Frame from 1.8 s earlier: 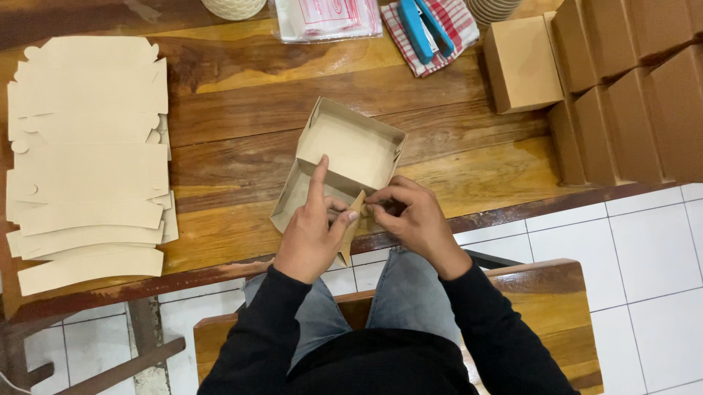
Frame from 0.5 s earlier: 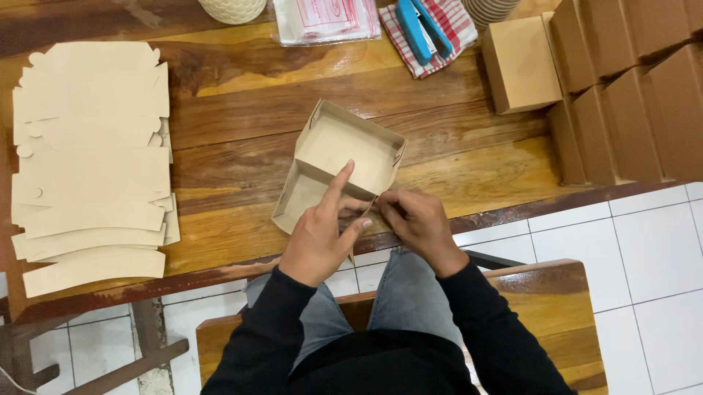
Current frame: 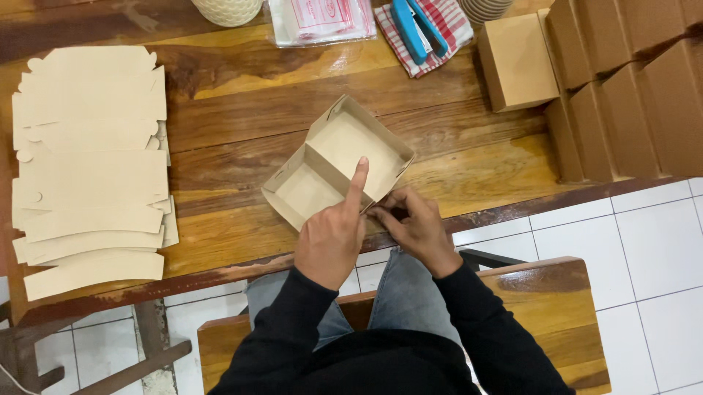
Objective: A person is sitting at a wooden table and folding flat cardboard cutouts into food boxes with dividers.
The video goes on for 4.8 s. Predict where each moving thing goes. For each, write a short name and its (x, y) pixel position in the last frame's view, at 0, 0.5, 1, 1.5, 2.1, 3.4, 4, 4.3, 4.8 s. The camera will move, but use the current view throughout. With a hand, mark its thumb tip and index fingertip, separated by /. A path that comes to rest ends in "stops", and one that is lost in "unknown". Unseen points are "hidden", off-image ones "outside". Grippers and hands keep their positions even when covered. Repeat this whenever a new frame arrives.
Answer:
folded cardboard food box: (337, 170) (344, 167) (338, 166) (341, 160) (340, 159) stops
left hand: (355, 220)/(363, 158) (360, 220)/(364, 159) (334, 238)/(330, 190) (329, 233)/(331, 230) (331, 231)/(329, 235) (324, 218)/(311, 224) (317, 224)/(300, 223) (318, 222)/(309, 222) (322, 222)/(311, 219)
right hand: (376, 213)/(388, 207) (377, 207)/(392, 206) (364, 217)/(372, 206) (358, 201)/(349, 205) (347, 205)/(341, 204) (330, 202)/(331, 209) (330, 202)/(333, 211) (328, 204)/(331, 213) (328, 207)/(325, 213)

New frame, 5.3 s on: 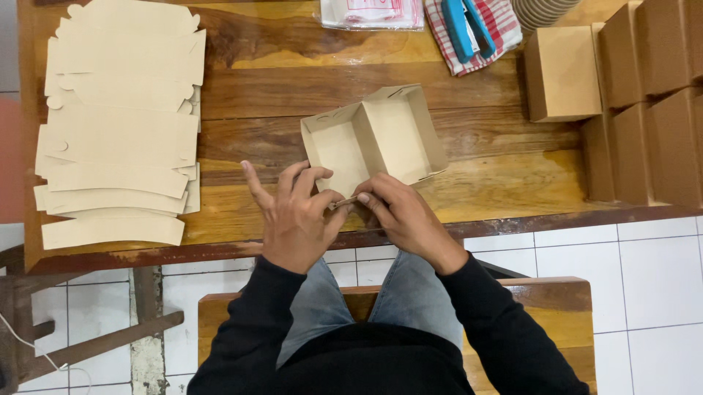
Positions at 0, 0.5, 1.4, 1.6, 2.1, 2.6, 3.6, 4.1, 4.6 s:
folded cardboard food box: (373, 146) (372, 144) (387, 144) (380, 144) (383, 146) (380, 147) (377, 142) (383, 172) (377, 172)
left hand: (342, 206)/(337, 205) (343, 201)/(337, 203) (340, 212)/(336, 196) (323, 206)/(311, 181) (325, 184)/(300, 138) (334, 197)/(307, 133) (336, 139)/(307, 71) (326, 191)/(344, 160) (324, 201)/(337, 174)
right hand: (359, 197)/(353, 199) (357, 195)/(352, 198) (359, 204)/(350, 200) (362, 206)/(355, 209) (403, 201)/(415, 201) (417, 187)/(429, 175) (424, 149)/(458, 108) (439, 190)/(428, 146) (416, 210)/(419, 158)

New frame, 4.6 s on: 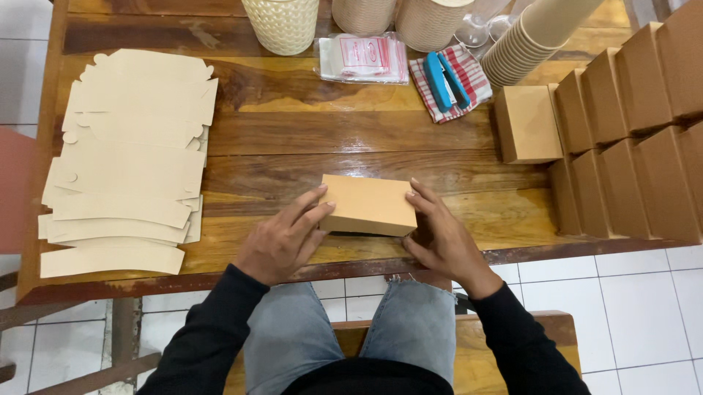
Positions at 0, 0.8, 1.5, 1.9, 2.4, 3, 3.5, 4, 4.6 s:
folded cardboard food box: (369, 205) (374, 211) (375, 214) (376, 211) (376, 214) (380, 229) (378, 225) (367, 196) (367, 204)
left hand: (321, 231)/(333, 206) (356, 256)/(350, 212) (359, 247)/(355, 213) (361, 247)/(351, 210) (358, 250)/(354, 215) (380, 294)/(365, 221) (359, 258)/(354, 209) (353, 233)/(354, 210) (354, 236)/(357, 220)
right hand: (405, 241)/(407, 193) (409, 206)/(411, 181) (402, 204)/(409, 187) (401, 206)/(409, 187) (400, 196)/(409, 178) (413, 209)/(398, 180) (407, 227)/(401, 191) (383, 226)/(395, 212) (381, 235)/(381, 205)

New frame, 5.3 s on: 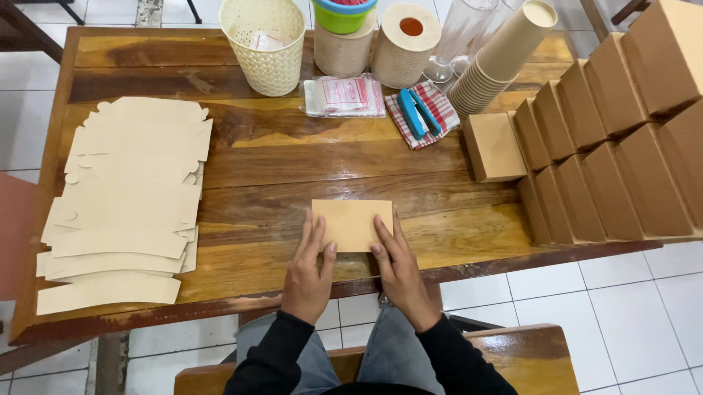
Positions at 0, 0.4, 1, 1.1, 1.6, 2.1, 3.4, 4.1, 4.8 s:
folded cardboard food box: (351, 225) (358, 226) (357, 228) (357, 228) (349, 221) (481, 155) (512, 136) stops
left hand: (333, 247)/(325, 218) (350, 236)/(329, 202) (357, 262)/(335, 198) (357, 260)/(335, 197) (332, 258)/(286, 206) (328, 253)/(303, 213) (330, 253)/(317, 225) (328, 252)/(317, 225) (209, 241)/(205, 221)
right hand: (375, 246)/(378, 215) (374, 241)/(383, 203) (379, 261)/(384, 205) (378, 262)/(383, 206) (378, 260)/(384, 212) (463, 202)/(503, 187) (500, 162)/(526, 158) (457, 187)/(473, 183) (393, 223)/(397, 215)

